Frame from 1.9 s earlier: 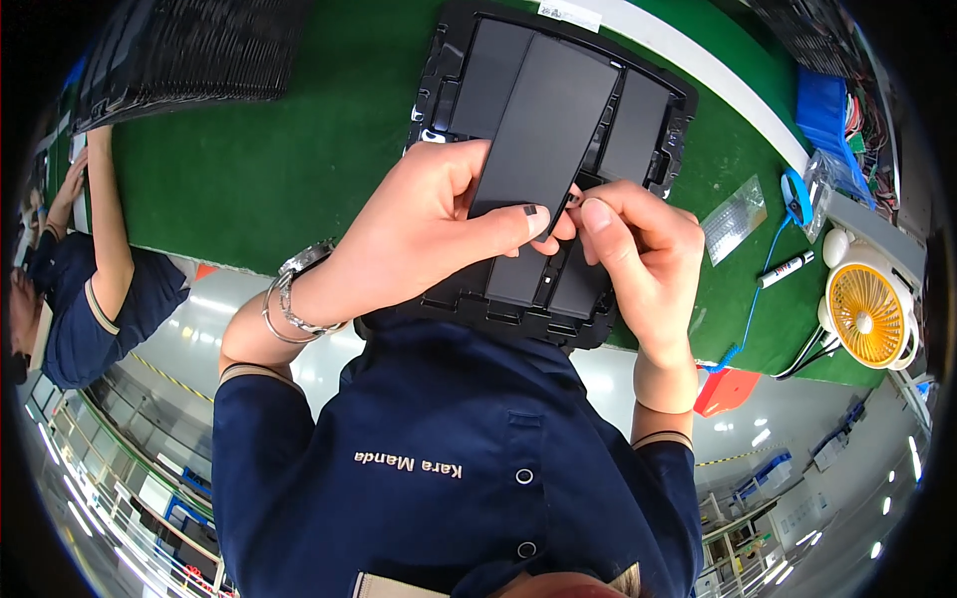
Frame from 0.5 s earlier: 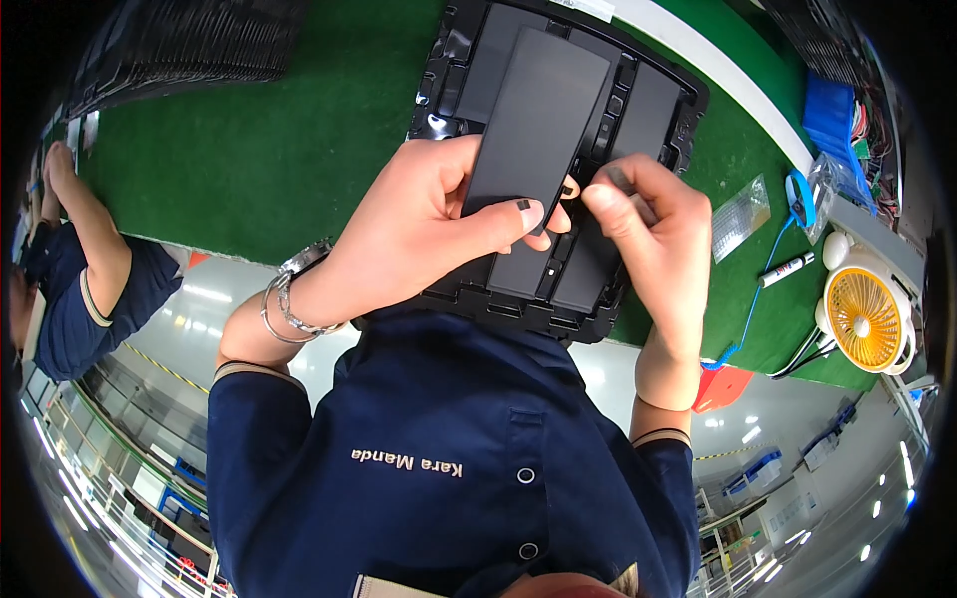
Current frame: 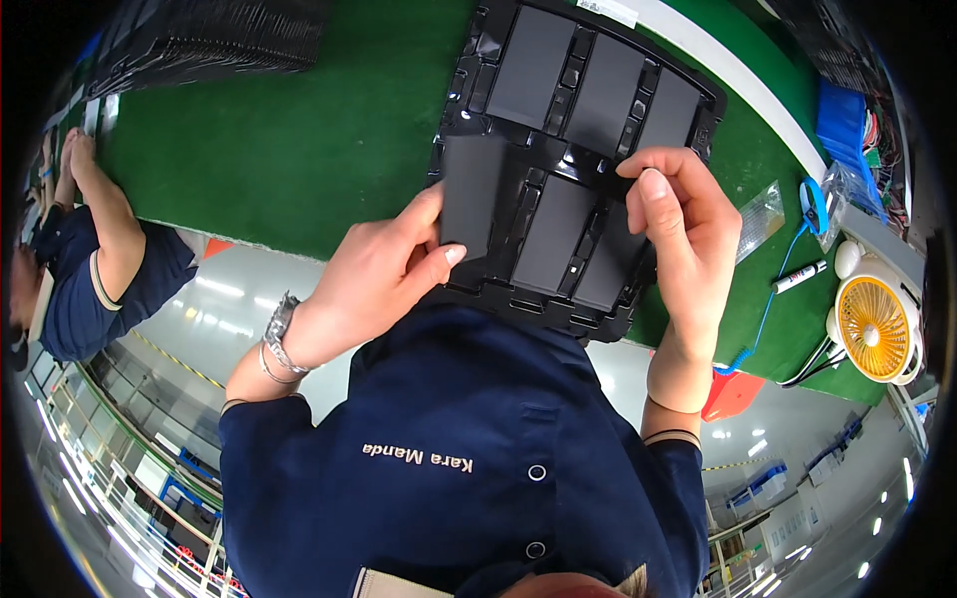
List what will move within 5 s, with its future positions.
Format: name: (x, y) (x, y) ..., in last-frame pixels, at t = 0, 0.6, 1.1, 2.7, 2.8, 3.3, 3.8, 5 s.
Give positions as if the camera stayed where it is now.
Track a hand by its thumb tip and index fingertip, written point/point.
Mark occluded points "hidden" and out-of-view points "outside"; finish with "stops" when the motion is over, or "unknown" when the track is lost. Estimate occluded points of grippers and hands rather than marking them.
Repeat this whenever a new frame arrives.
flat black rectangular battery: (471, 197) (487, 252) stops
flat black rectangular battery: (552, 235) (552, 235) (552, 235) (566, 133) (566, 130) (579, 135) (579, 138) (559, 224)
left hand: (451, 249)/(464, 179) (492, 237)/(526, 170) (520, 221)/(605, 143) (568, 194)/(584, 191) (569, 194)/(583, 191) (567, 209)/(580, 200) (564, 214)/(577, 204) (530, 291)/(580, 217)
right hand: (640, 173)/(626, 177) (554, 236)/(560, 231) (556, 236)/(570, 238) (608, 204)/(607, 219) (608, 202)/(604, 216) (607, 201)/(599, 217) (604, 203)/(596, 219) (659, 162)/(650, 170)

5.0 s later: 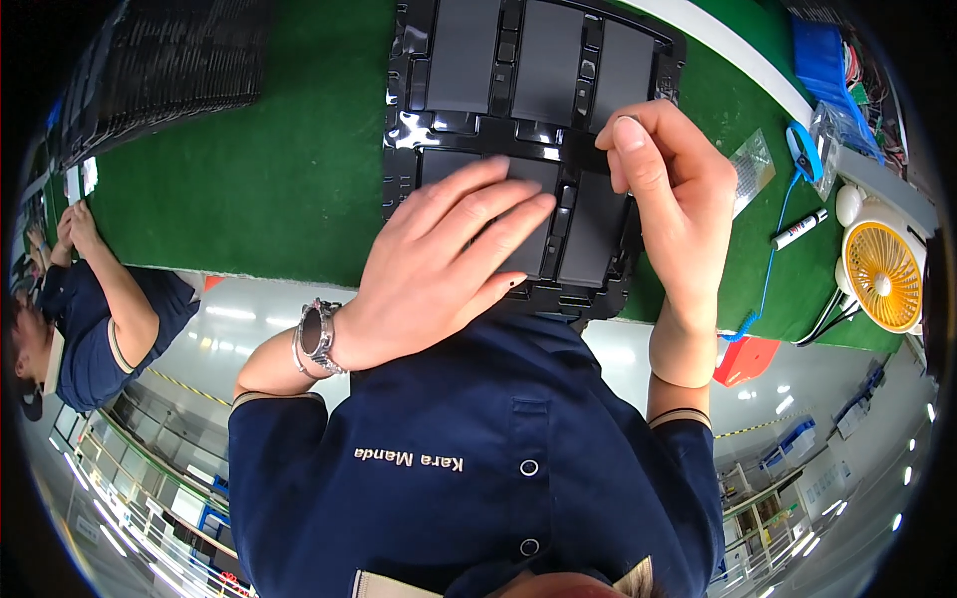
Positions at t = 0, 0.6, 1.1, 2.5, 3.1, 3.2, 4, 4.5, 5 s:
flat black rectangular battery: (526, 209) (530, 180) stops
flat black rectangular battery: (592, 232) hidden hidden (603, 203) (588, 219) (580, 233) (507, 116) (518, 119) (521, 121)
left hand: (507, 282)/(544, 200) (491, 223)/(507, 110) (476, 195)/(544, 109) (586, 269)/(620, 237) (577, 253)/(569, 145) (564, 276)/(563, 166) (534, 201)/(554, 158) (537, 205)/(551, 168) (537, 208)/(548, 169)
right hand: (614, 126)/(609, 137) (521, 227)/(538, 222) (517, 216)/(535, 219) (719, 133)/(694, 168) (713, 141)/(690, 176) (704, 146)/(684, 182) (572, 171)/(571, 194) stops

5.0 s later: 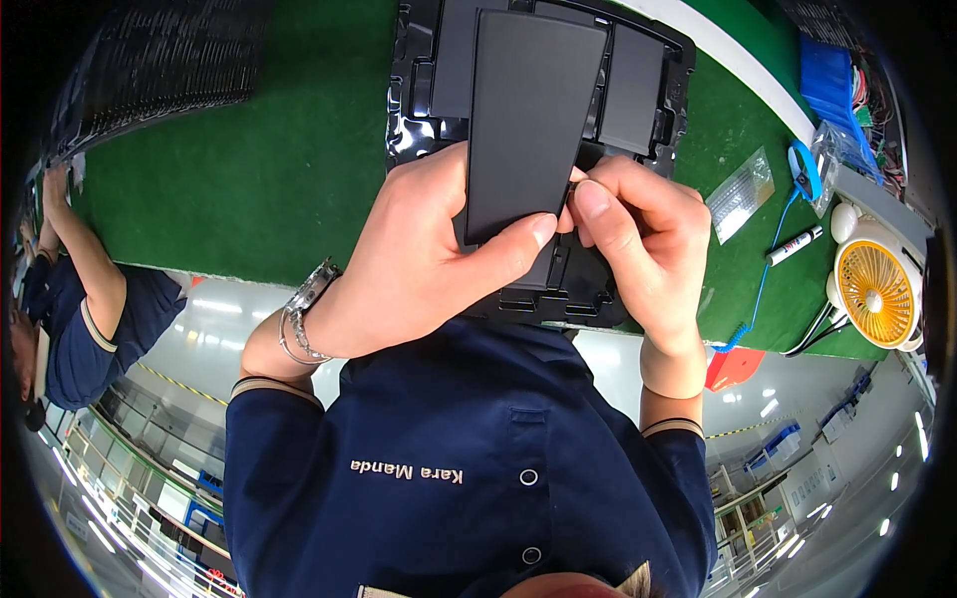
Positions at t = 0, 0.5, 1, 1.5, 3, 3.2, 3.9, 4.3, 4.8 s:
flat black rectangular battery: (529, 132) (531, 138) (503, 136) (503, 136) (520, 133) (519, 132) (532, 130) stops
left hand: (542, 223)/(555, 184) (538, 229)/(540, 201) (530, 217)/(542, 190) (539, 221)/(553, 188) (536, 224)/(540, 193) (536, 221)/(550, 203) (537, 222)/(552, 195) (547, 227)/(548, 208) (539, 228)/(551, 201)

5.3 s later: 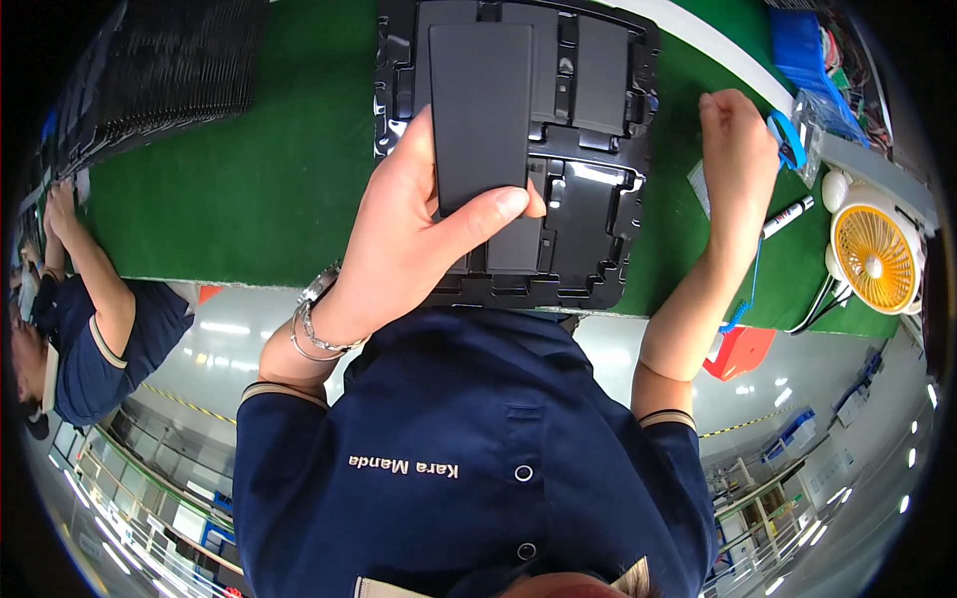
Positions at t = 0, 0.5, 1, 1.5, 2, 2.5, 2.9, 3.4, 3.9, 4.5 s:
flat black rectangular battery: (514, 245) (514, 245) (514, 245) (514, 245) (514, 245) (514, 245) (514, 245) (514, 245) (520, 202) (495, 152)
flat black rectangular battery: (481, 123) (499, 135) (521, 148) (523, 170) (530, 176) (559, 232) (579, 247) (584, 220) hidden hidden
left hand: (523, 198)/(519, 136) (537, 218)/(518, 131) (550, 234)/(530, 152) (550, 248)/(524, 166) (558, 250)/(532, 179) (552, 232)/(571, 290) (551, 243)/(568, 259) (438, 180)/(438, 145) (467, 218)/(495, 240) (517, 238)/(501, 161)
right hand: (702, 101)/(709, 106) (574, 216)/(566, 213) (571, 224)/(569, 228) (568, 244)/(568, 241) (578, 234)/(569, 238) (593, 197)/(599, 186) (621, 219)/(606, 162) (604, 191)/(614, 152) (537, 241)/(560, 231) (544, 222)/(539, 226)

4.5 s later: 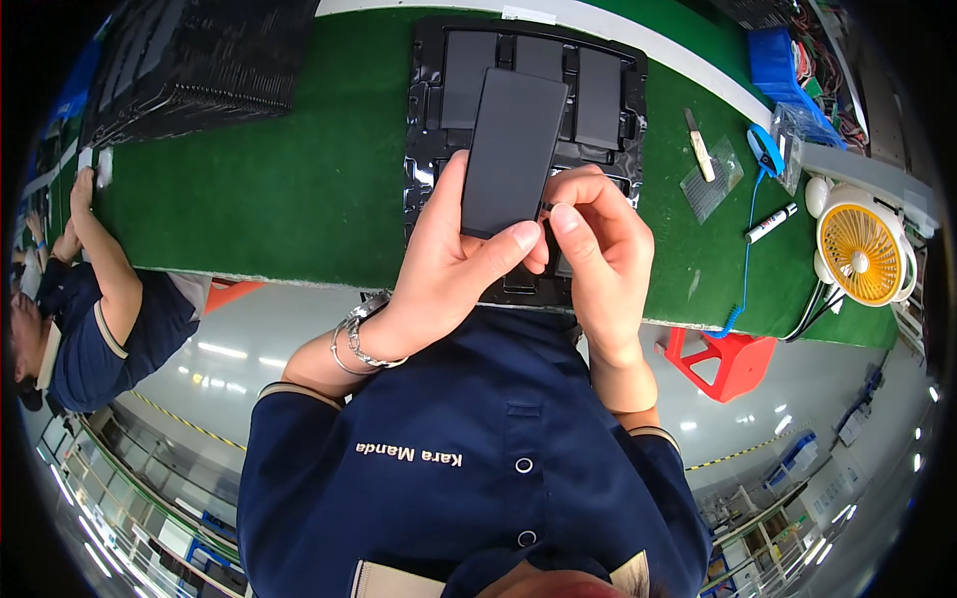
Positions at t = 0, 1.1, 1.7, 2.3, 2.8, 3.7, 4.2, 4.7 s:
flat black rectangular battery: (481, 205) (481, 205) (481, 205) (481, 205) (481, 205) (447, 151) (474, 155) (469, 152)
flat black rectangular battery: (513, 154) (509, 158) (562, 226) (521, 213) (518, 223) stops
left hand: (531, 227)/(517, 164) (528, 227)/(509, 166) (536, 218)/(547, 280) (501, 263)/(494, 190) (483, 240)/(499, 195) (467, 204)/(474, 177) (498, 223)/(476, 172) (498, 220)/(474, 171)
right hand: (553, 212)/(549, 217) (544, 207)/(538, 211) (589, 177)/(591, 185) (591, 283)/(584, 215) (544, 249)/(546, 192) (526, 211)/(531, 203) (510, 213)/(512, 212) (514, 200)/(507, 200)

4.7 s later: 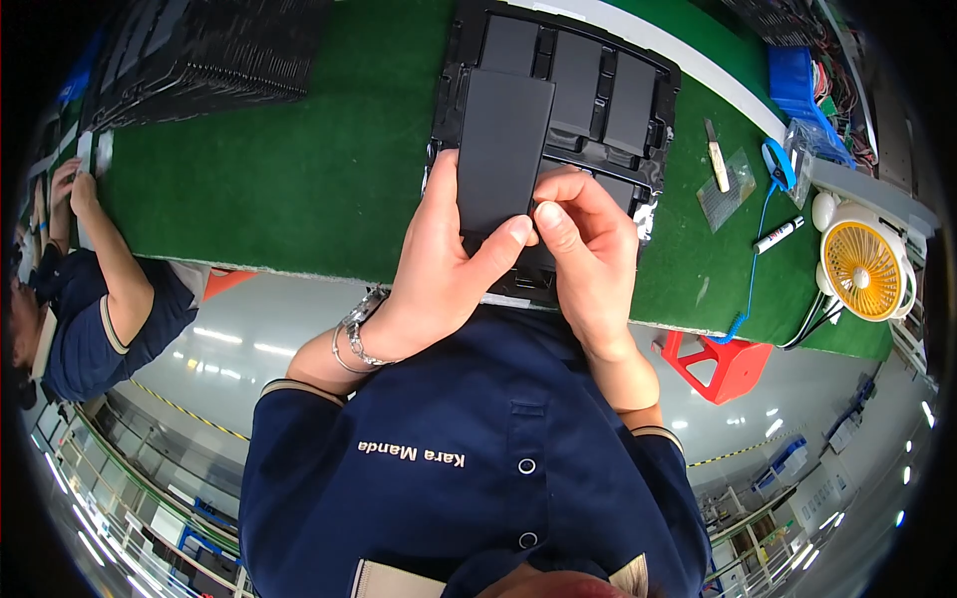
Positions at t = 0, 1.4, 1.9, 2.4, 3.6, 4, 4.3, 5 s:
flat black rectangular battery: (502, 152) (473, 195) (480, 162) (480, 162) (480, 162) (480, 162) (480, 162) hidden
flat black rectangular battery: (508, 45) (508, 45) (495, 76) (470, 130) (490, 152) (527, 192) (536, 190) (499, 114)
left hand: (523, 222)/(501, 171) (445, 247)/(440, 178) (463, 180)/(495, 157) (499, 177)/(494, 130) (521, 223)/(498, 151) (498, 181)/(533, 202) (522, 197)/(564, 253) (475, 124)/(514, 155)
right hand: (541, 203)/(533, 202) (535, 102)/(546, 48) (525, 100)/(543, 87) (543, 170)/(537, 169) (532, 200)/(522, 207) (591, 143)/(578, 116) (577, 147)/(587, 156) (563, 129)/(573, 64)

